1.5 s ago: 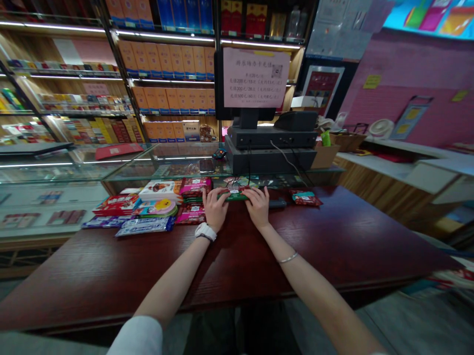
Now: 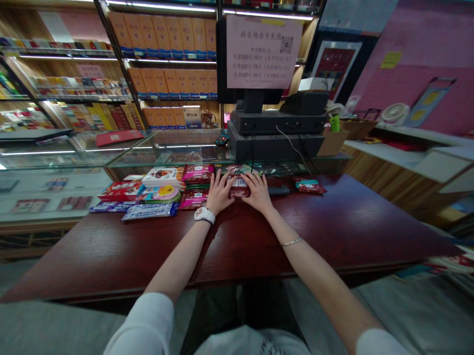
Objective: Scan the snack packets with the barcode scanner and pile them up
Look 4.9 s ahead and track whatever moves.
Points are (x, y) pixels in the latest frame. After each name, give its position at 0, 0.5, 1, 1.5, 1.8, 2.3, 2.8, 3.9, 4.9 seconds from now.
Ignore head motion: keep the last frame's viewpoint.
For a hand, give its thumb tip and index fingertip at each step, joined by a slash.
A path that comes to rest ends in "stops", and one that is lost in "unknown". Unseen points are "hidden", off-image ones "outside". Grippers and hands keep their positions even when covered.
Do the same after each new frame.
black barcode scanner: (274, 191) (274, 191) (274, 191) (263, 191) (263, 190) (263, 186) (267, 176) (259, 185) (267, 193)
right hand: (244, 195)/(241, 176) (241, 196)/(239, 178) (259, 187)/(257, 173) (268, 200)/(266, 182) (269, 197)/(264, 185) (272, 193)/(267, 182) (271, 188)/(270, 177) (266, 193)/(263, 183) (275, 196)/(263, 182)

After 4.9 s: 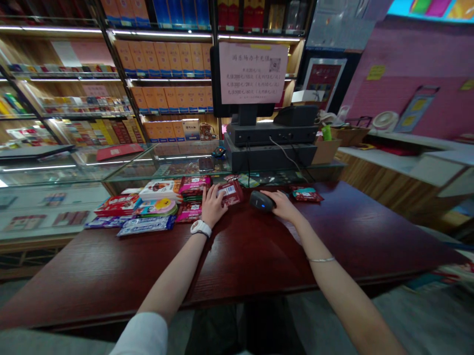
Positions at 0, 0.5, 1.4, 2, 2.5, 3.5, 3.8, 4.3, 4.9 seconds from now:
green and brown snack packet: (229, 194) (231, 195) (235, 199) (240, 198) (235, 194) (197, 215) (197, 218) (201, 217) (202, 217)
black barcode scanner: (264, 202) (268, 203) (275, 203) stops
pink and brown snack packet: (190, 212) (190, 212) (190, 212) (190, 212) (190, 212) (190, 212) (190, 212) (185, 200) (191, 198)
left hand: (224, 205)/(226, 194) (226, 205)/(228, 195) (228, 209)/(233, 198) (232, 206)/(238, 198) (227, 200)/(232, 196) (185, 228)/(189, 228) (187, 229)/(191, 226) (188, 228)/(190, 225) (188, 224)/(191, 216)
right hand: (272, 206)/(260, 192) (278, 205)/(264, 194) (239, 194)/(239, 179) (243, 196)/(246, 192) (245, 198)/(239, 198) (204, 227)/(197, 225) (200, 224)/(196, 220) (195, 200)/(202, 202) (200, 187)/(204, 192)

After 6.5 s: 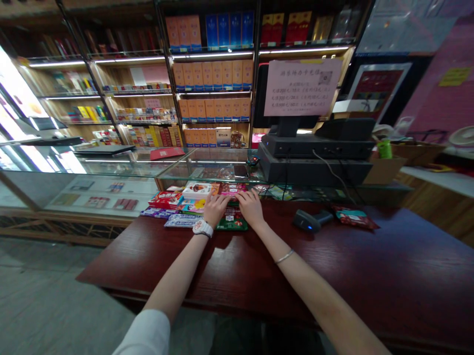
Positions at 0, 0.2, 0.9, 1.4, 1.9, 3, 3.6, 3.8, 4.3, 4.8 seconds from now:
left hand: (227, 202)/(232, 198) (226, 201)/(231, 199) (224, 201)/(228, 198) (221, 204)/(228, 198) (227, 206)/(230, 195) (228, 231)/(230, 228) (228, 231)/(228, 231) (226, 232)/(227, 224) (227, 233)/(226, 223) (235, 233)/(234, 220)
right hand: (240, 200)/(234, 196) (238, 203)/(232, 198) (238, 209)/(234, 200) (237, 210)/(233, 199) (236, 209)/(234, 195) (240, 231)/(236, 223) (240, 235)/(236, 229) (240, 236)/(234, 224) (239, 237)/(233, 222) (249, 231)/(244, 213)

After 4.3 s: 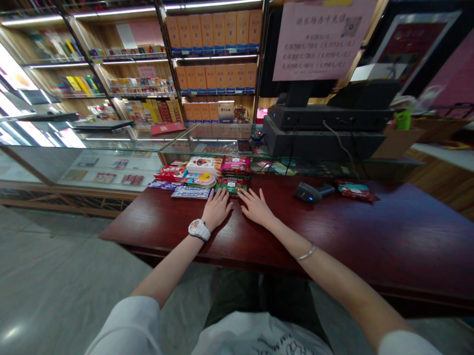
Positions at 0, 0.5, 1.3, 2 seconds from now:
left hand: (231, 203)/(230, 194) (239, 202)/(238, 191) (336, 213)/(336, 200) (358, 204)/(353, 189)
right hand: (243, 206)/(237, 193) (252, 200)/(247, 184) (344, 202)/(343, 186) (364, 202)/(371, 191)

